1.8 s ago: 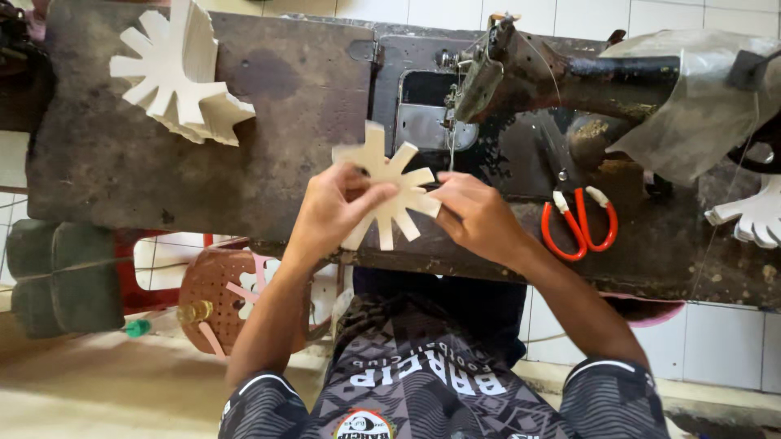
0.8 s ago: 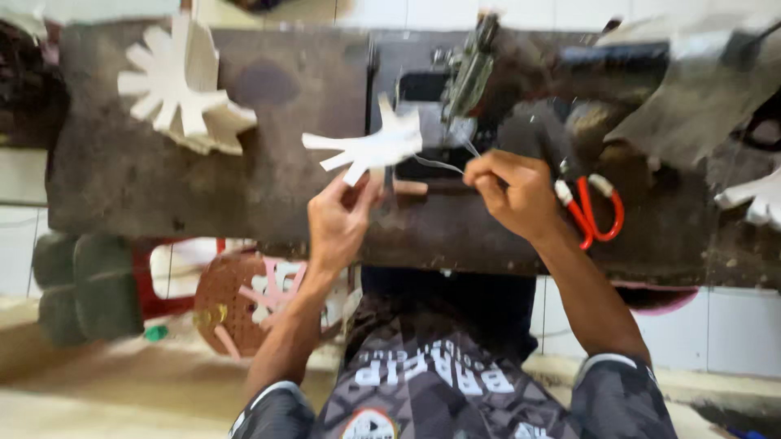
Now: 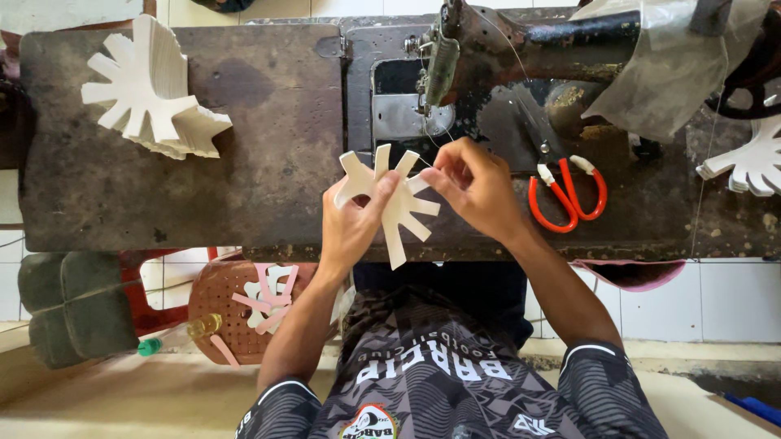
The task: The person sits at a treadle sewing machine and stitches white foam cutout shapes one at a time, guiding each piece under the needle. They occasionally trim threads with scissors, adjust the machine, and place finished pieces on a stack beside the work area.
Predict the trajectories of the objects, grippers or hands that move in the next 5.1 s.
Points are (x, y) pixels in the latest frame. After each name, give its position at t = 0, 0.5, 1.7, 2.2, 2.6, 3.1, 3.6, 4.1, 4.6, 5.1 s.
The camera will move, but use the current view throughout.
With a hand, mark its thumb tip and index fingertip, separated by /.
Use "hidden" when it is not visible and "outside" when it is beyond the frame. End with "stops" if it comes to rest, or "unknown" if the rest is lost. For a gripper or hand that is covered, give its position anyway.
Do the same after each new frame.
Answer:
white foam cutout: (390, 198) (395, 203) (407, 216) (408, 214) (406, 213) (407, 212) (410, 214) (409, 215) (409, 215) (394, 177)
left hand: (398, 179)/(393, 181) (400, 183)/(397, 193) (412, 195)/(409, 200) (414, 192)/(412, 201) (412, 192)/(410, 199) (414, 193)/(412, 201) (419, 197)/(417, 200) (418, 199)/(417, 198) (417, 197)/(414, 201) (406, 168)/(386, 158)
right hand: (422, 177)/(432, 167) (457, 155)/(458, 158) (442, 194)/(442, 187) (442, 205)/(445, 196) (447, 204)/(448, 191) (460, 197)/(461, 185) (449, 199)/(450, 186) (449, 202)/(453, 190) (453, 200)/(455, 200) (477, 151)/(488, 121)

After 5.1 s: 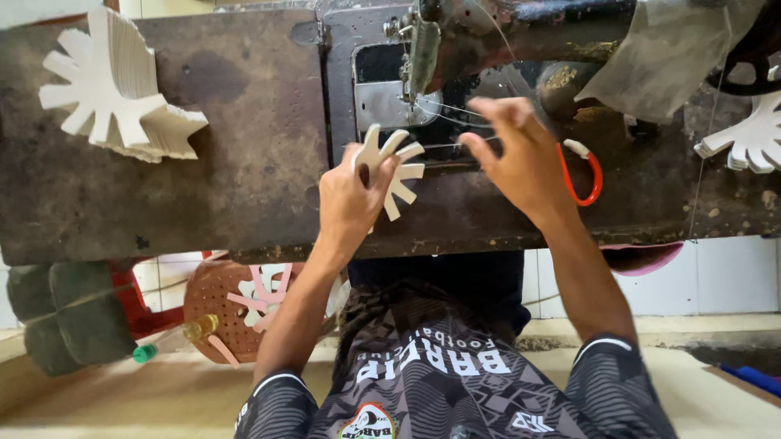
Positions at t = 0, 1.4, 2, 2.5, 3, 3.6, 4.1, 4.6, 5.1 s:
white foam cutout: (383, 168) (411, 157) (414, 154) (412, 152) (411, 152) (406, 152) (407, 153) (399, 152) (408, 152)
left hand: (395, 159)/(374, 149) (418, 145)/(411, 124) (418, 143)/(411, 124) (419, 141)/(410, 122) (417, 145)/(411, 128) (413, 149)/(409, 129) (413, 149)/(407, 128) (404, 151)/(403, 120) (414, 153)/(409, 129)
right hand: (468, 138)/(478, 105) (445, 108)/(449, 98) (430, 109)/(432, 103) (438, 6)/outside (462, 61)/(452, 43) (443, 107)/(428, 102) (441, 104)/(432, 98) (438, 103)/(431, 94) (446, 90)/(440, 82)

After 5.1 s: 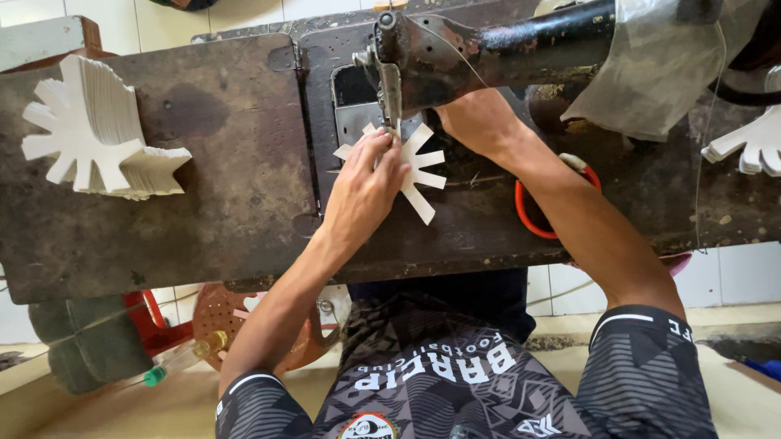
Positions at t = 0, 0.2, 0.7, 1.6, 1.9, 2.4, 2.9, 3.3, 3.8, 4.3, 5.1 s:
white foam cutout: (399, 167) (397, 159) (391, 155) (390, 152) (391, 150) (389, 145) (384, 140) (377, 128) (375, 126) (376, 117) (372, 103)
left hand: (405, 168)/(398, 144) (403, 171)/(402, 147) (423, 194)/(420, 168) (423, 194)/(421, 165) (426, 196)/(424, 166) (434, 192)/(425, 160) (438, 191)/(418, 159) (413, 183)/(399, 168) (362, 161)/(362, 140) (390, 143)/(377, 109) (385, 140)/(382, 108)
right hand: (437, 98)/(430, 90) (455, 101)/(460, 106) (443, 92)/(443, 79) (438, 116)/(438, 113) (435, 117)/(432, 114) (436, 120)/(454, 136) (431, 120)/(447, 136) (426, 120)/(454, 136) (427, 119)/(456, 137) (426, 119)/(431, 125) (425, 117)/(441, 131)

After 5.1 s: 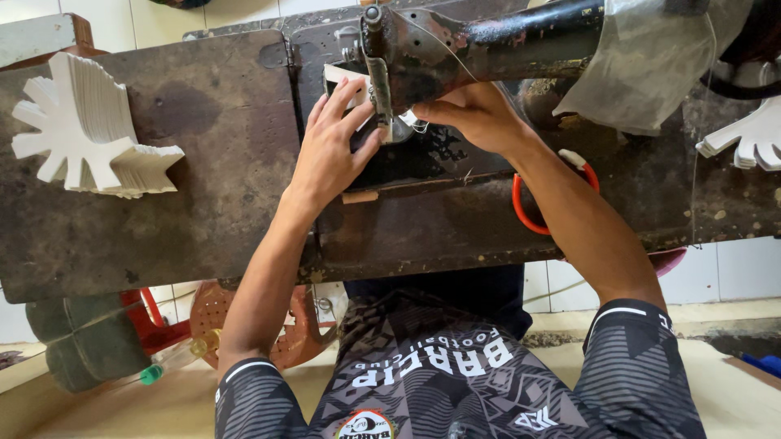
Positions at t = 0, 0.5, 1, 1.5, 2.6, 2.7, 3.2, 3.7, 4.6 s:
white foam cutout: (366, 100) (365, 97) (364, 95) (353, 97) (386, 153) (386, 152) (385, 148) (372, 134) (371, 121)
left hand: (380, 137)/(376, 105) (380, 135)/(373, 102) (379, 135)/(376, 104) (378, 138)/(364, 108) (414, 193)/(422, 162) (417, 194)/(421, 163) (428, 185)/(419, 154) (428, 180)/(404, 158) (374, 131)/(371, 101)
right hand: (420, 114)/(436, 127) (416, 112)/(438, 127) (422, 115)/(424, 120) (422, 118)/(434, 126) (423, 115)/(465, 131) (424, 114)/(460, 129) (420, 116)/(456, 130) (420, 117)/(431, 126) (418, 120)/(407, 100)

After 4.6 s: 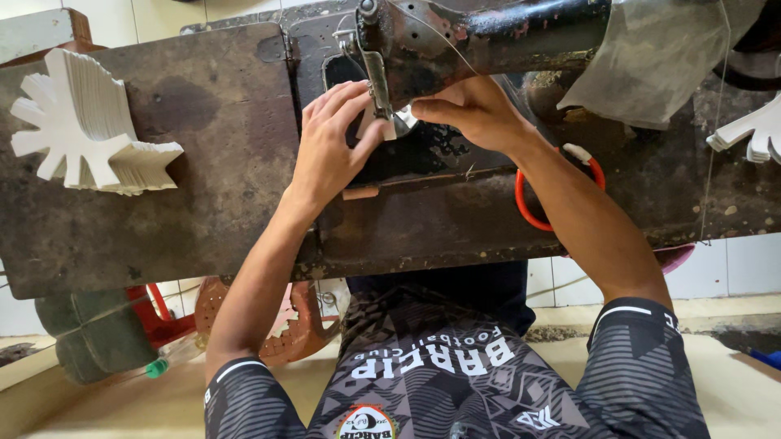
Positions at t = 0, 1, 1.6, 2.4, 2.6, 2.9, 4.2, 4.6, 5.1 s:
white foam cutout: (372, 115) (346, 136) (386, 146) (378, 128) (368, 116) (363, 103) (359, 98) (346, 134) (380, 150)
left hand: (376, 125)/(372, 94) (395, 177)/(363, 132) (392, 176)/(387, 153) (369, 161)/(373, 137) (348, 132)/(349, 115) (348, 104)/(346, 92) (381, 124)/(376, 94) (401, 180)/(364, 135) (405, 172)/(390, 149)
right hand: (419, 114)/(408, 92) (423, 109)/(466, 123) (425, 110)/(450, 125) (422, 112)/(434, 124) (419, 112)/(454, 130) (419, 112)/(437, 128) (411, 110)/(438, 127) (419, 109)/(466, 121) (420, 107)/(454, 126)

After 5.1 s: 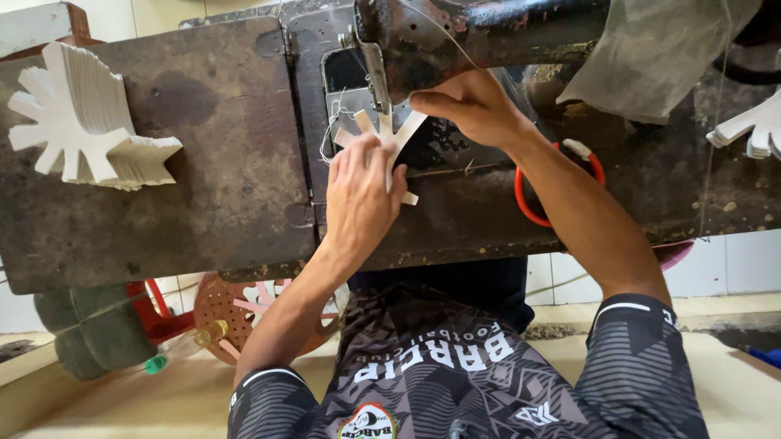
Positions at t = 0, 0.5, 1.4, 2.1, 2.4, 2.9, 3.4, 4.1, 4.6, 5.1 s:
white foam cutout: (379, 146) (381, 139) (362, 97) (364, 90) (366, 86) hidden hidden (368, 42) stops
white foam cutout: (63, 126) (63, 126) (63, 126) (63, 126) (63, 126) (63, 126) (63, 126) (63, 126) (94, 110) (123, 114)
left hand: (404, 169)/(390, 145) (396, 166)/(388, 142) (347, 122)/(346, 100) (386, 135)/(369, 92) (382, 131)/(373, 89) (378, 121)/(374, 86) (386, 160)/(377, 128) (471, 320)/(468, 307) (462, 304)/(467, 289) (416, 281)/(419, 269)
right hand: (419, 103)/(454, 122) (414, 105)/(451, 116) (414, 106)/(445, 124) (412, 106)/(397, 86) (414, 102)/(414, 97) (726, 44)/(726, 24) unknown

